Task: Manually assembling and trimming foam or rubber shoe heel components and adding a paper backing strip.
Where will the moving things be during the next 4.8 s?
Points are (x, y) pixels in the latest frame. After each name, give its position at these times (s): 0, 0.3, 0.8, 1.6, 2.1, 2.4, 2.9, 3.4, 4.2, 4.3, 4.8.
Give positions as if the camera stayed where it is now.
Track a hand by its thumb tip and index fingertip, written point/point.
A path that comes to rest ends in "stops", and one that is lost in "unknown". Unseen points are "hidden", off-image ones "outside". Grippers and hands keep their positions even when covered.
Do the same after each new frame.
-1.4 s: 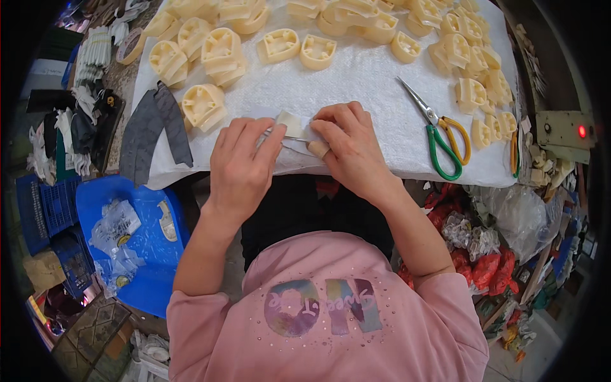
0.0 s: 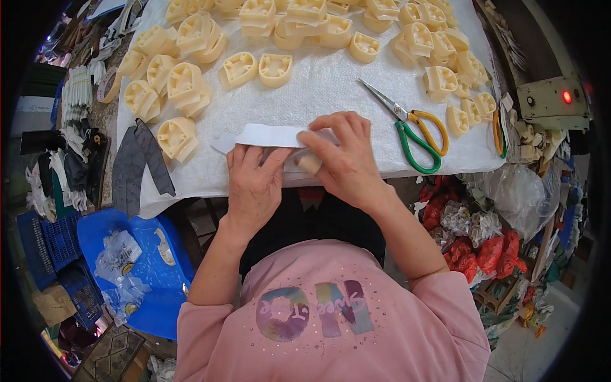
cream shoe heel: (305, 10) (305, 10) (305, 10) (305, 10) (311, 14) (379, 7) (321, 180) (381, 85) (374, 87) stops
curved white-backed covering strip: (272, 136) (375, 88) (412, 87) (271, 133) (259, 132) (238, 130) (260, 137) (262, 134) (284, 144) stops
left hand: (276, 164)/(287, 143) (270, 165)/(288, 147) (272, 173)/(299, 145) (264, 130)/(291, 113) (247, 131)/(268, 110) (229, 129)/(258, 107) (244, 141)/(278, 115) (233, 138)/(266, 113) (261, 147)/(301, 133) stops
right hand: (314, 155)/(310, 142) (386, 113)/(383, 106) (404, 105)/(421, 101) (357, 83)/(361, 53) (333, 30)/(311, 8) (377, 13)/outside (330, 176)/(326, 159) (378, 106)/(383, 83) (336, 154)/(342, 144) (337, 158)/(344, 146) (337, 159)/(344, 146)

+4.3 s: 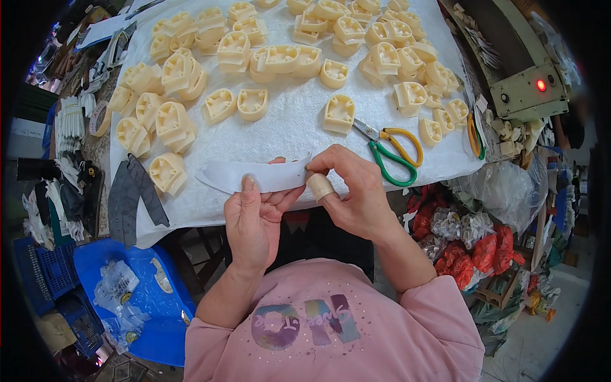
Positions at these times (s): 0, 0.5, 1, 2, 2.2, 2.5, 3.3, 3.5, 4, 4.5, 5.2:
cream shoe heel: (339, 114) (339, 114) (339, 114) (339, 114) (339, 114) (339, 114) (339, 114) (339, 114) (339, 114) (339, 114) (344, 139)
curved white-backed covering strip: (260, 177) (261, 176) (261, 173) (269, 177) (269, 177) (270, 177) (275, 178) (274, 178) (275, 178) (263, 171) (251, 166)
right hand: (310, 183)/(315, 171) (311, 184)/(316, 171) (325, 175)/(330, 162) (327, 191)/(321, 174) (325, 190)/(318, 175) (328, 190)/(321, 173) (325, 190)/(321, 173) (327, 191)/(319, 173) (327, 192)/(320, 173) (352, 146)/(346, 126) (346, 153)/(353, 117)

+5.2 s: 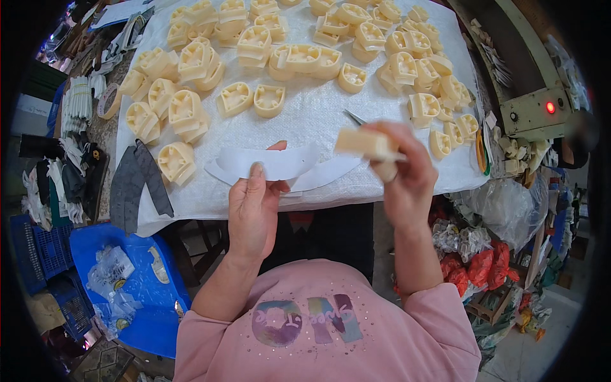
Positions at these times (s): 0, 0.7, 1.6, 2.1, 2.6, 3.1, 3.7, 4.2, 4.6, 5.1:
cream shoe heel: (366, 145) (318, 195) (303, 181) (310, 175) (309, 180) (306, 185) (319, 207) (317, 205) (290, 200) (320, 204)
curved white-backed covering strip: (267, 162) (264, 175) (273, 176) (297, 174) (296, 190) (297, 193) (315, 199) (323, 220) (283, 175) (328, 187)
left hand: (254, 164)/(276, 145) (264, 180)/(294, 158) (266, 174)/(287, 161) (290, 179)/(301, 158) (289, 192)/(283, 169) (285, 190)/(289, 178) (314, 200)/(307, 193) (320, 211)/(318, 208) (280, 217)/(276, 220) (311, 226)/(317, 221)
right hand: (366, 159)/(377, 124) (327, 195)/(337, 175) (325, 192)/(315, 178) (327, 194)/(321, 172) (327, 192)/(321, 174) (325, 196)/(318, 179) (333, 215)/(324, 191) (332, 214)/(333, 192) (324, 214)/(313, 208) (360, 201)/(342, 187)

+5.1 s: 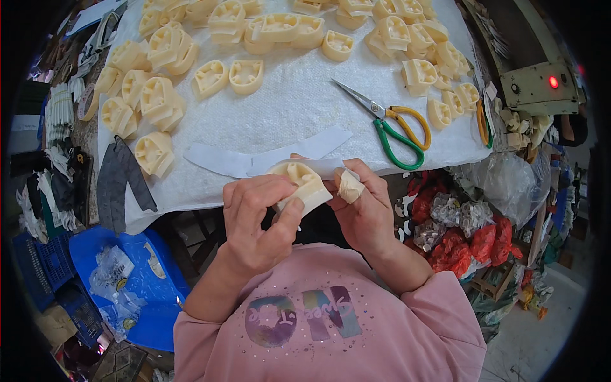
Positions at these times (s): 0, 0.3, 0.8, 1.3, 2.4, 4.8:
cream shoe heel: (302, 186) (302, 181) (269, 211) (288, 202) (318, 204) (290, 184)
curved white-backed covering strip: (310, 166) (311, 166) (271, 213) (293, 204) (318, 211) (285, 159)
left hand: (295, 211)/(299, 206) (299, 204)/(306, 197) (250, 217)/(236, 202) (268, 214)/(259, 196) (311, 200)/(303, 189) (275, 173)/(265, 131)
right hand: (348, 179)/(326, 165) (336, 180)/(308, 162) (359, 150)/(327, 131) (325, 202)/(323, 185) (328, 202)/(328, 186) (301, 195)/(290, 150)

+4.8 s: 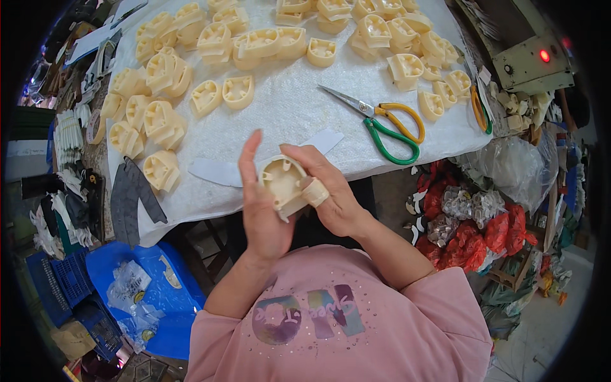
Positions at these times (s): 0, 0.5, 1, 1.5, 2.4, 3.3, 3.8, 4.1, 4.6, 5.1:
green and yellow handled scissors: (369, 112) (369, 112) (369, 112) (369, 112) (368, 107) (342, 209) (342, 208) (343, 208) (340, 212) (375, 197)
cream shoe heel: (284, 183) (293, 179) (309, 186) (305, 169) (267, 169) (269, 177) (270, 177) (270, 177) (270, 178) (260, 173)
curved white-backed covering strip: (277, 160) (291, 201) (316, 205) (319, 146) (260, 189) (275, 155) (275, 154) (276, 154) (276, 155) (257, 194)
left hand: (267, 174)/(259, 137) (308, 203)/(281, 154) (315, 199)/(290, 166) (310, 174)/(284, 142) (266, 196)/(255, 133) (295, 203)/(258, 153) unknown
right hand: (294, 193)/(282, 153) (317, 173)/(302, 156) (318, 161)/(308, 149) (315, 163)/(307, 130) (402, 140)/(390, 108) (343, 241)/(333, 212) (340, 241)/(329, 208) (339, 237)/(329, 208) (337, 240)/(331, 218) (372, 229)/(372, 178)

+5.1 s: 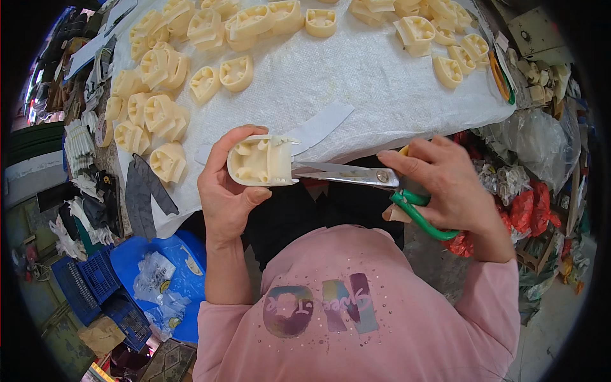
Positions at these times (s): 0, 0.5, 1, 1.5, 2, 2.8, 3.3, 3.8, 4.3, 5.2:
green and yellow handled scissors: (390, 179) (387, 177) (386, 178) (425, 103) (478, 115) (420, 66) (454, 62) (373, 66) (365, 70) (365, 70)
cream shoe heel: (261, 160) (279, 165) (284, 166) (304, 133) (345, 113) (338, 116) (345, 113) (279, 121) (174, 266) (192, 256)
curved white-backed covering strip: (260, 183) (274, 187) (278, 188) (304, 153) (346, 129) (339, 130) (348, 128) (280, 99) (174, 266) (194, 259)
curved white-backed covering strip: (315, 129) (315, 129) (315, 129) (315, 129) (315, 129) (315, 129) (315, 129) (315, 129) (247, 159) (276, 112)
left hand: (270, 196)/(245, 125) (300, 201)/(273, 132) (303, 199)/(278, 135) (330, 161)/(295, 111) (328, 136)/(337, 92) (323, 134)/(335, 94) (324, 133)/(334, 90) (289, 146)/(263, 101) (178, 264)/(166, 264) (198, 260)/(185, 261)
right hand: (388, 215)/(386, 158) (411, 193)/(396, 151) (403, 198)/(405, 163) (432, 143)/(433, 99) (452, 128)/(446, 80) (399, 78)/(396, 45) (433, 70)/(431, 42) (394, 100)/(392, 75) (289, 164)/(277, 149) (279, 141)/(276, 122)

